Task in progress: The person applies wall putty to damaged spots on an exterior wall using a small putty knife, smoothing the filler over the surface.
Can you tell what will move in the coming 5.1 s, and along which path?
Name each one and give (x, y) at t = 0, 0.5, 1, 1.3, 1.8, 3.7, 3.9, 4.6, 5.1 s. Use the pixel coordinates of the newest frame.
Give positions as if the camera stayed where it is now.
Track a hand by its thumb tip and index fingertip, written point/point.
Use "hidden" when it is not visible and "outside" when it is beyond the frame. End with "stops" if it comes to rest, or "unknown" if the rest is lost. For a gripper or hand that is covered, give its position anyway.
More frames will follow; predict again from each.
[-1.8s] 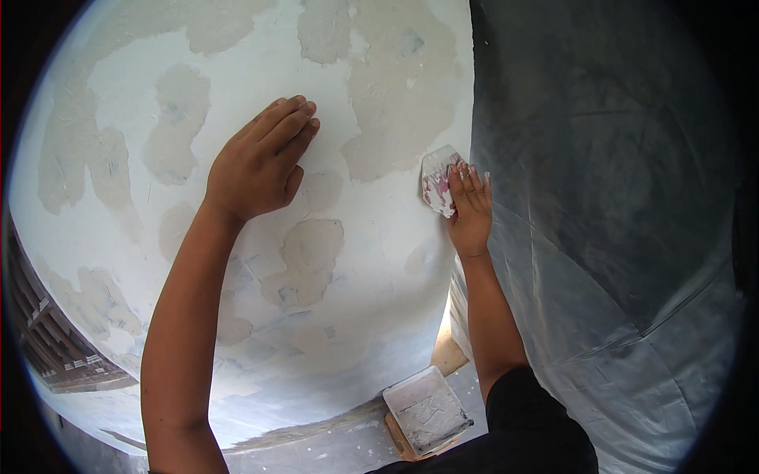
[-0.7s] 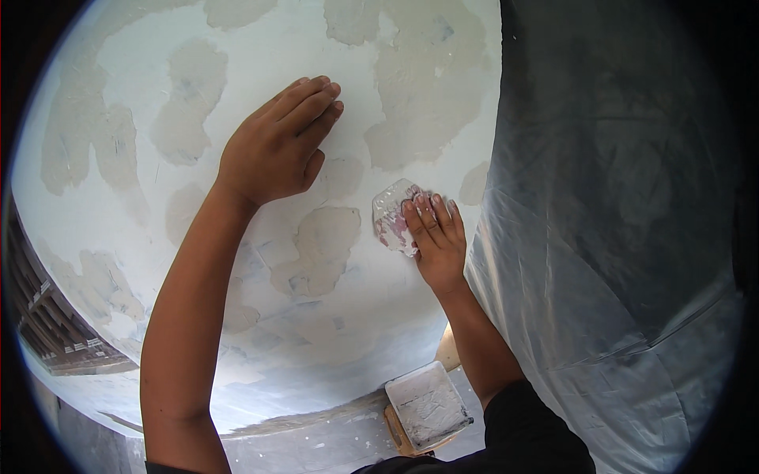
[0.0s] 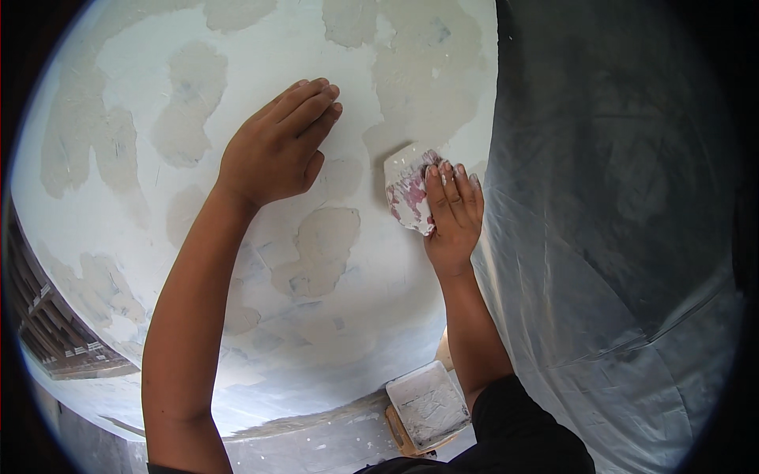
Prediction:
putty-covered red scraper: (414, 188) (425, 210) (458, 169) (416, 152) (399, 191) (415, 192) (396, 202) (431, 342) (456, 403)
left hand: (295, 140)/(335, 109) (295, 141)/(335, 109) (299, 139)/(339, 108) (297, 140)/(337, 108) (300, 139)/(336, 108) (295, 140)/(337, 109) (299, 138)/(341, 107) (326, 325)/(338, 291) (379, 421)/(377, 414)
right hand: (433, 199)/(426, 167) (442, 231)/(440, 189) (453, 191)/(459, 152) (423, 177)/(411, 144) (410, 206)/(392, 184) (424, 210)/(418, 180) (411, 216)/(399, 189) (433, 362)/(428, 341) (458, 411)/(454, 403)

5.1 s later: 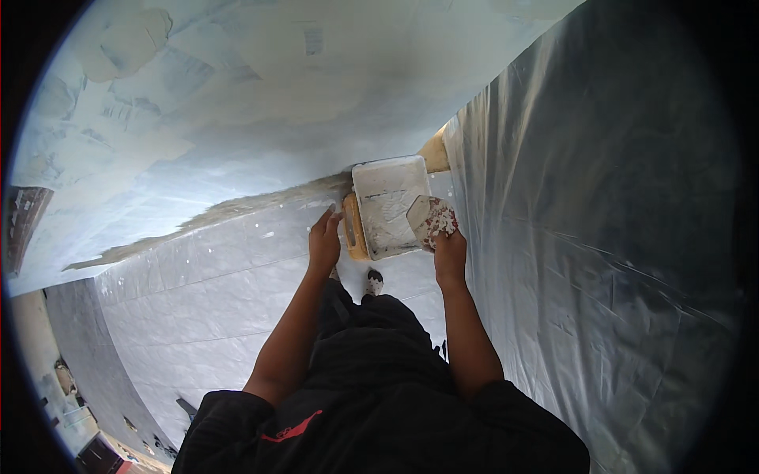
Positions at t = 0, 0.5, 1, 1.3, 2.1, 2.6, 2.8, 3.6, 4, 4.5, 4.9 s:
putty-covered red scraper: (432, 220) (389, 244) (377, 239) (377, 240) (380, 243) (373, 236) (377, 237) (378, 248) stops
left hand: (332, 217)/(331, 206) (348, 251)/(354, 257) (345, 241)/(358, 249) stops
right hand: (431, 231)/(429, 218) (393, 248)/(394, 242) (383, 245)/(385, 239) (382, 244)/(382, 237) (384, 244)/(384, 242) (379, 239)/(381, 235) (381, 239)/(381, 234) (382, 249)/(385, 245) (383, 249)/(385, 246) (388, 246)/(388, 244) (382, 251)/(386, 249)

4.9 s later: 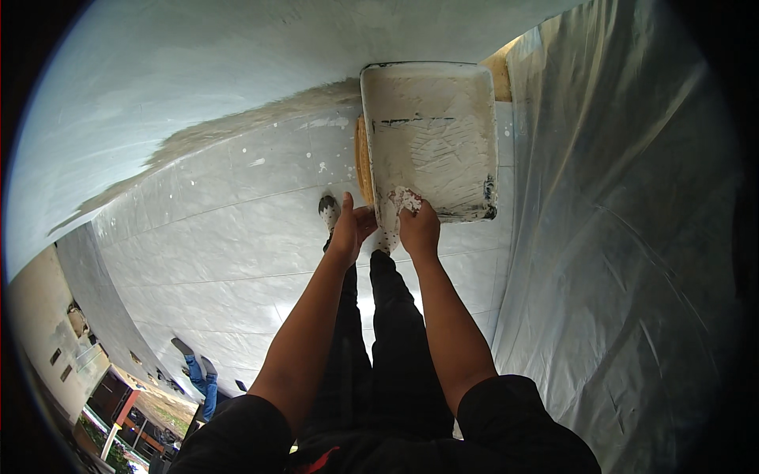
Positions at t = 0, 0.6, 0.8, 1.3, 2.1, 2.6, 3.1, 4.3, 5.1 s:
putty-covered red scraper: (400, 204) (399, 205) (406, 205) (400, 202) (401, 194) (397, 177) (406, 181) hidden hidden
right hand: (405, 209)/(412, 206) (405, 211)/(412, 202) (409, 210)/(416, 201) (405, 205)/(411, 198) (406, 197)/(410, 191) (403, 179)/(408, 174) (423, 182)/(421, 181) unknown

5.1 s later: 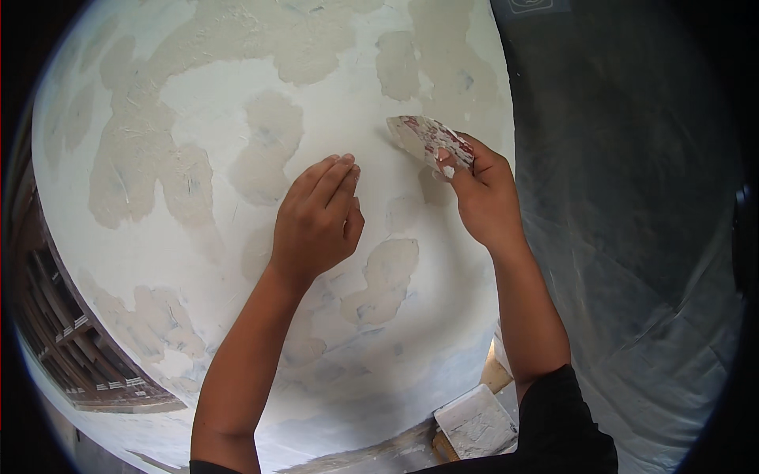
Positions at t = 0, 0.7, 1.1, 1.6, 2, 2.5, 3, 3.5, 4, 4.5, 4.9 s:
putty-covered red scraper: (429, 143) (394, 155) (395, 150) (399, 168) (400, 170) (397, 142) (408, 124) (398, 122) (387, 161) (405, 174) (406, 174)
left hand: (344, 197)/(355, 169) (330, 186)/(349, 153) stops
right hand: (439, 152)/(428, 142) (413, 184)/(393, 140) (419, 176)/(398, 136) (420, 188)/(399, 145) (421, 186)/(401, 147) (418, 164)/(403, 118) (426, 165)/(413, 115) (417, 157)/(404, 111) (414, 178)/(398, 141) (421, 184)/(406, 150) (422, 179)/(407, 150)

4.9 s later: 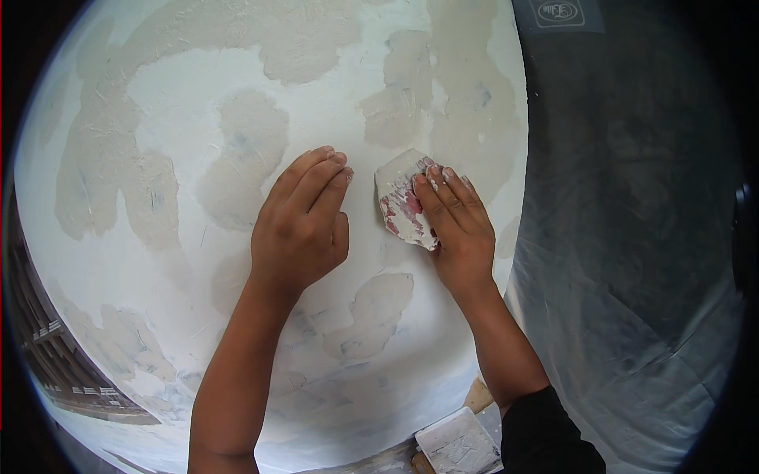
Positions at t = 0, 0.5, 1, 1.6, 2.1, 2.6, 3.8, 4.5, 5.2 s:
putty-covered red scraper: (410, 198) (419, 192) (432, 131) (415, 206) (415, 180) (430, 131) (421, 141) (418, 177) (399, 192)
right hand: (427, 204)/(415, 169) (441, 200)/(431, 157) (453, 165)/(447, 113) (434, 208)/(428, 165) (439, 189)/(426, 145) (449, 166)/(438, 117) (441, 163)/(434, 111) (439, 170)/(424, 136) (426, 199)/(410, 160)

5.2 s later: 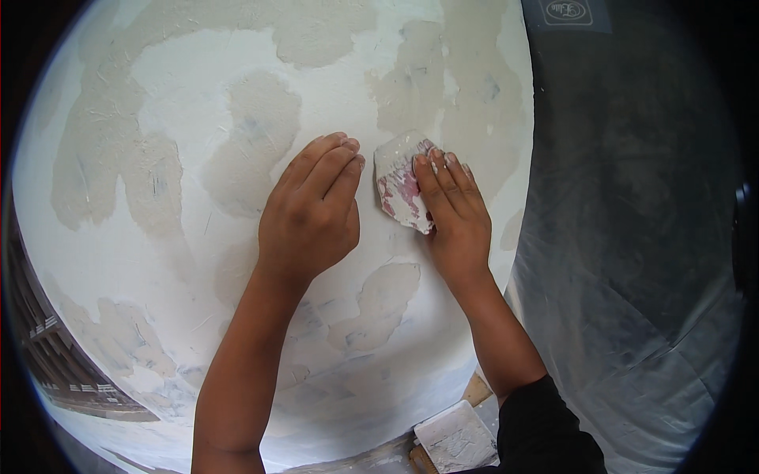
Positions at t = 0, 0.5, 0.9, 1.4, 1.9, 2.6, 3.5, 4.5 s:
putty-covered red scraper: (408, 181) (417, 208) (417, 178) (426, 186) (405, 192) (457, 383) (488, 470) outside
left hand: (330, 186)/(358, 159) (341, 180)/(355, 161) (332, 183)/(354, 160) (322, 185)/(350, 160) (327, 181)/(355, 154) (350, 411)/(363, 390) outside outside
right hand: (433, 189)/(420, 150) (437, 216)/(431, 171) (439, 198)/(434, 152) (444, 213)/(440, 168) (428, 206)/(418, 167) (460, 411)/(452, 380) outside/(485, 467) outside

